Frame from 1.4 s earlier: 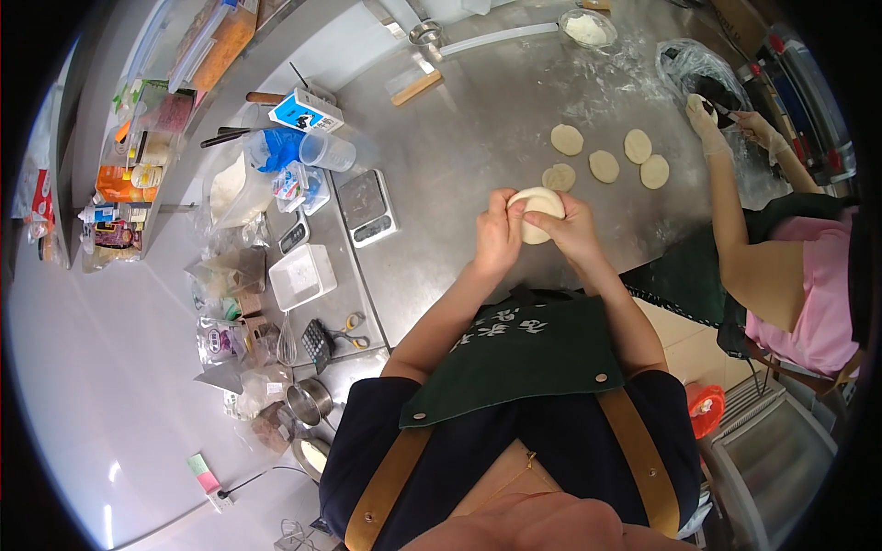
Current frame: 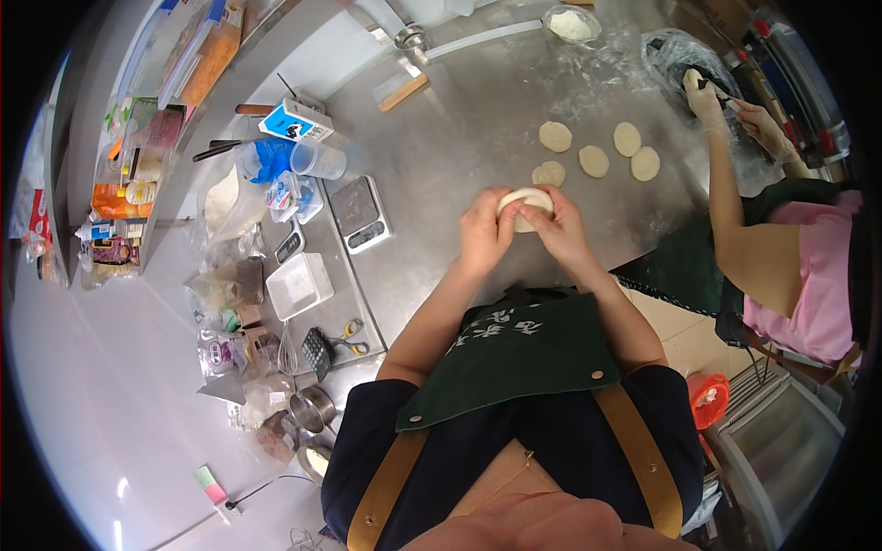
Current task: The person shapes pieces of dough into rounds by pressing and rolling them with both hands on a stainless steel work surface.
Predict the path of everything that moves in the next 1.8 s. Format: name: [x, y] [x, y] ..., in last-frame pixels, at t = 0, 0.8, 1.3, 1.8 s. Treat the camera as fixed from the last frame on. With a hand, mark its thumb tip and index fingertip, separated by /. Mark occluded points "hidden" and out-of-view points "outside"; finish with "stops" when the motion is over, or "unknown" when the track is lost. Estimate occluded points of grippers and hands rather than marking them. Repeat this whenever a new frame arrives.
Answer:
large round dough piece: [525, 208] [521, 208] [505, 209] [491, 210]
left hand: [514, 200]/[503, 186] [507, 198]/[505, 190] [471, 195]/[501, 178] [474, 201]/[496, 184]

